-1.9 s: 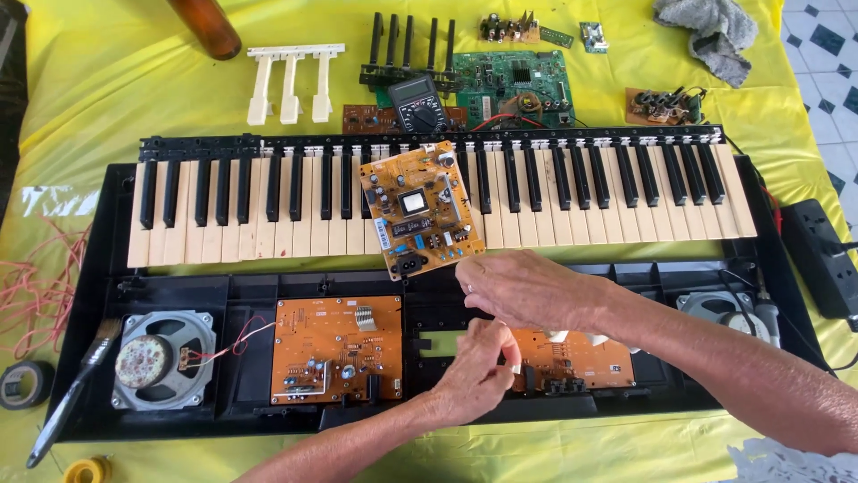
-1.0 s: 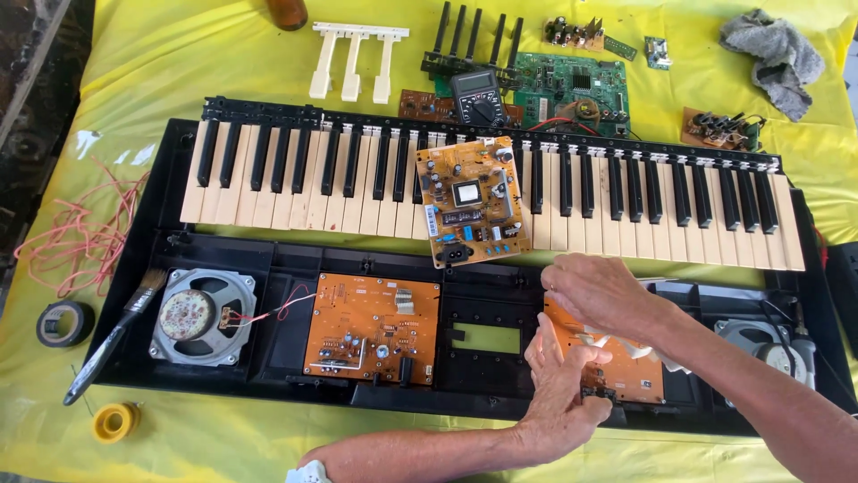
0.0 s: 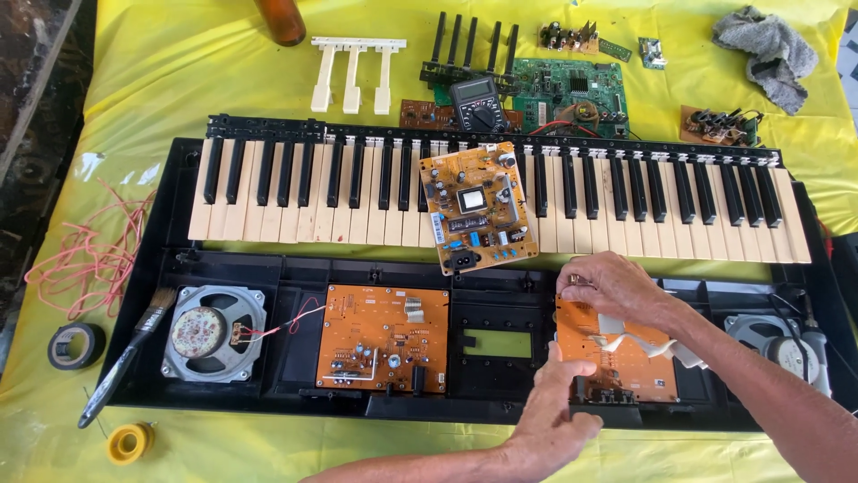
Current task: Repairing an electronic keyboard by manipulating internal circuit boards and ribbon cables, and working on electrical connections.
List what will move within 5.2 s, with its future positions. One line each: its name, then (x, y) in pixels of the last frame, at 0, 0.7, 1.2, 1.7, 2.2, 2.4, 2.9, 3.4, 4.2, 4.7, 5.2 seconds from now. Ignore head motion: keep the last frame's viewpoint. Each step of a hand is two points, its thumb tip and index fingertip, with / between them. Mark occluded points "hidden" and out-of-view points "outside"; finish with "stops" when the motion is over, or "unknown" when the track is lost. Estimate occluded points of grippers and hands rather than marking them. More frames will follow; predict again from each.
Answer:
clear-handled screwdriver with brass cap: (574, 279) (563, 280) (557, 285) (547, 280) (548, 283) (546, 283) (545, 284) (547, 285) (671, 289) (657, 293) (652, 289)
left hand: (586, 430)/(597, 370) (588, 436)/(598, 383) (553, 397)/(569, 352) (549, 373)/(546, 345) (552, 382)/(559, 340) (538, 376)/(557, 347) (554, 371)/(564, 340) (563, 385)/(567, 345) (556, 390)/(567, 349) (556, 384)/(570, 356) (554, 380)/(568, 358)
right hand: (564, 294)/(561, 295) (559, 293)/(565, 295) (560, 286)/(569, 298) (556, 294)/(558, 297) (555, 293)/(566, 289) (556, 295)/(565, 292) (556, 295)/(559, 294) (555, 294)/(558, 294) (666, 296)/(663, 291) (655, 300)/(655, 285) (664, 289)/(668, 292)

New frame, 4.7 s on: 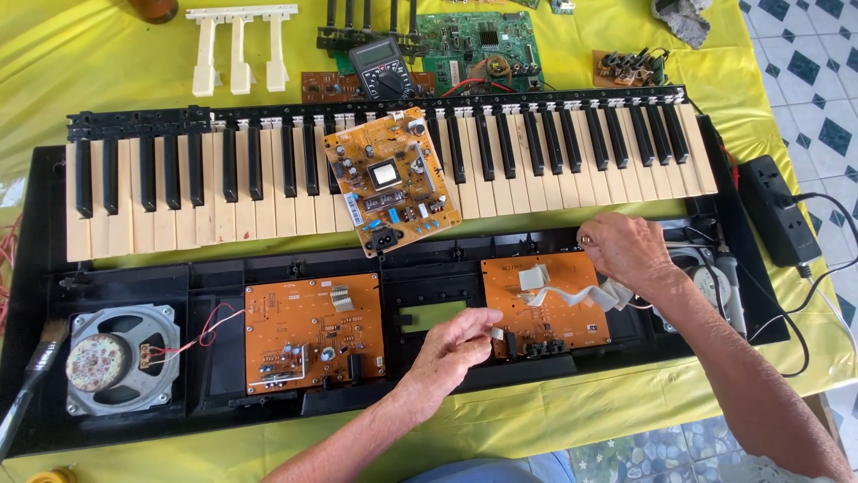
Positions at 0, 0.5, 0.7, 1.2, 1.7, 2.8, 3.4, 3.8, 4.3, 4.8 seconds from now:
clear-handled screwdriver with brass cap: (586, 240) (580, 237) (582, 238) (592, 236) (588, 235) (606, 226) (582, 307) (579, 305) (578, 307) (575, 318)
left hand: (488, 346)/(501, 316) (485, 344)/(499, 319) (485, 342)/(501, 318) (485, 341)/(500, 320) (486, 340)/(500, 319) (484, 338)/(497, 318) (465, 322)/(485, 310) (463, 319)/(483, 309) (479, 329)/(495, 301) (472, 323)/(490, 304)
right hand: (584, 247)/(583, 233) (590, 235)/(595, 237) (589, 237)/(591, 235) (584, 242)/(585, 237) (582, 240)/(588, 231) (594, 219)/(601, 218) (510, 347)/(507, 347) (508, 351)/(503, 347) (512, 353)/(503, 348) (509, 359)/(510, 356)

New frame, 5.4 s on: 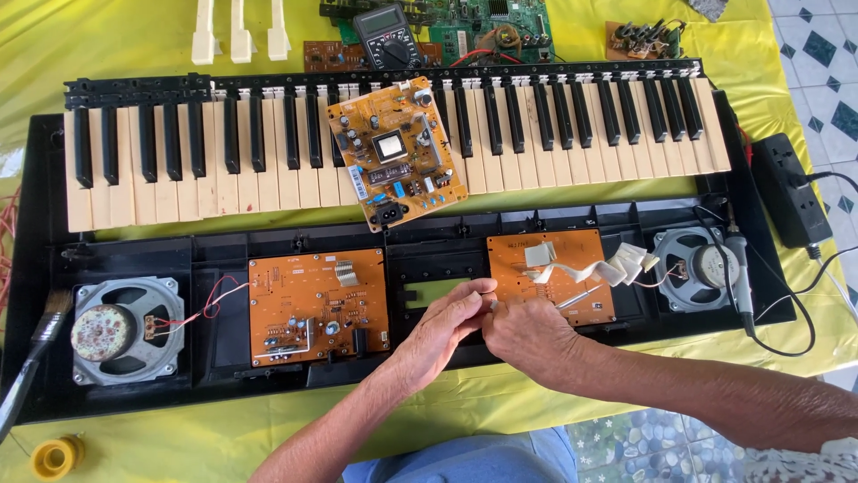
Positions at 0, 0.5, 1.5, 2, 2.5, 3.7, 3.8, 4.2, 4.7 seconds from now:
clear-handled screwdriver with brass cap: (570, 302) (570, 286) (549, 342) (544, 340) (542, 336) (507, 323) (507, 322) (509, 317) (510, 311)
left hand: (477, 297)/(495, 286) (483, 300)/(494, 285) (498, 311)/(503, 287) (502, 318)/(513, 298) (501, 319)/(511, 305) (488, 331)/(508, 311) (486, 330)/(506, 309) (492, 331)/(512, 312) (518, 328)/(508, 315)
right hand: (515, 328)/(506, 327) (511, 324)/(514, 325) (540, 361)/(535, 348) (533, 358)/(531, 348) (532, 347)/(528, 341) (509, 321)/(510, 322) (497, 318)/(493, 287) (511, 305)/(539, 306) (494, 310)/(516, 310)

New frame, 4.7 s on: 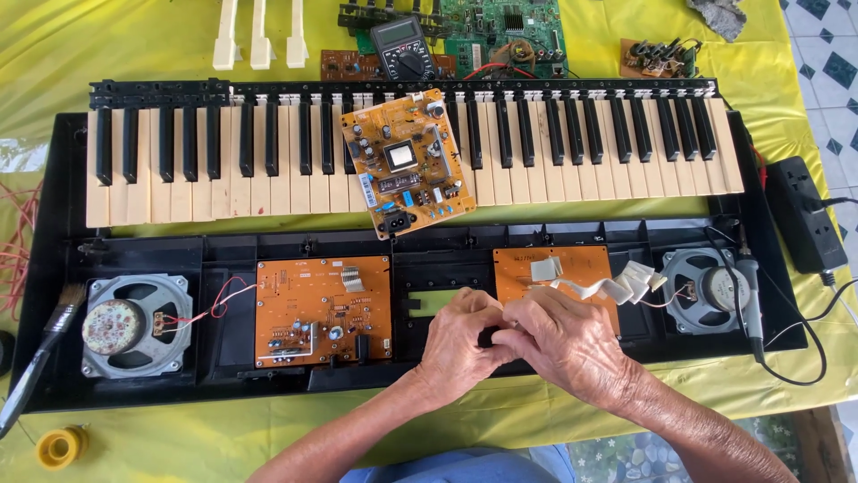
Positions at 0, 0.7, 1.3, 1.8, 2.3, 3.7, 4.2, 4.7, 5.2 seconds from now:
clear-handled screwdriver with brass cap: (513, 326) (518, 331) (515, 339) (511, 334) (533, 338) (590, 363) (592, 358) (586, 359) (566, 321)
left hand: (521, 343)/(512, 329) (523, 348)/(517, 342) (523, 363)/(518, 334) (524, 350)/(508, 332) (489, 356)/(496, 350) (512, 340)/(481, 353) (511, 344)/(495, 352) (521, 333)/(501, 344) (509, 314)/(509, 312)
right hand: (498, 324)/(519, 325) (511, 345)/(490, 322) (484, 359)/(512, 335) (488, 344)/(512, 327) (514, 348)/(528, 332) (601, 359)/(614, 356) (598, 354)/(614, 349) (597, 359)/(609, 355) (550, 337)/(528, 327)

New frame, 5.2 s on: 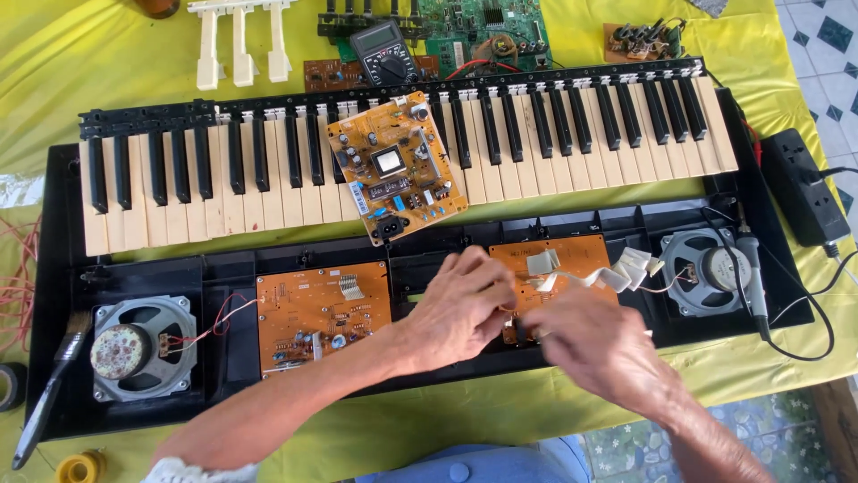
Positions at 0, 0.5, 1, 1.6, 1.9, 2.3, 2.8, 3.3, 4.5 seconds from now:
clear-handled screwdriver with brass cap: (567, 311) (550, 282) (534, 276) (570, 269) (561, 279) (541, 330) (568, 347) (569, 361) (634, 365)
left hand: (509, 309)/(508, 307) (457, 345)/(469, 334) (454, 339)/(463, 337) (476, 337)/(488, 323) (467, 352)/(493, 327) (472, 344)/(492, 336) (480, 345)/(502, 343) stops
right hand: (551, 329)/(528, 321) (512, 337)/(518, 343) (495, 343)/(526, 345) (525, 332)/(526, 328) (518, 335)/(508, 340) (512, 329)/(511, 325) (566, 363)/(557, 348) (560, 371)/(560, 359) (599, 342)/(593, 333)

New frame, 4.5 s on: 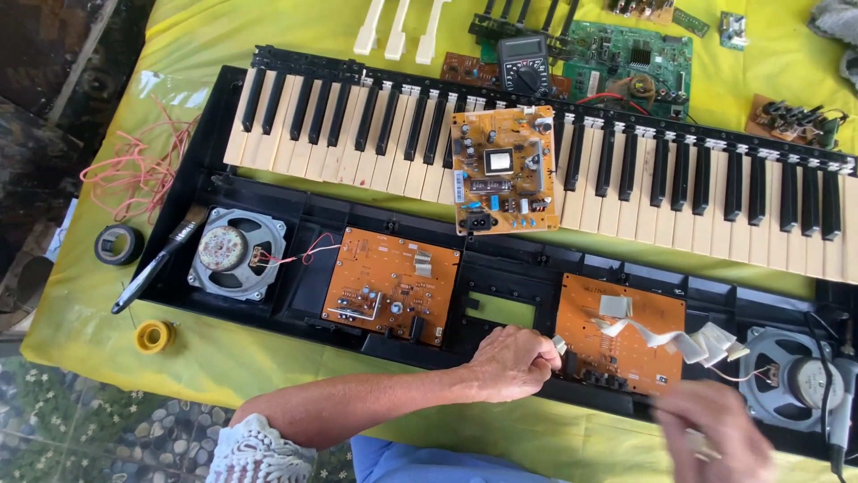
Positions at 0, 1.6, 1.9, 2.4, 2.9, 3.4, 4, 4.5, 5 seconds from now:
clear-handled screwdriver with brass cap: (697, 444) (664, 388) hidden hidden hidden hidden (639, 415) (620, 404) (624, 403)
right hand: (663, 408)/(662, 396) (548, 358)/(572, 345) (676, 379)/(664, 345) unknown

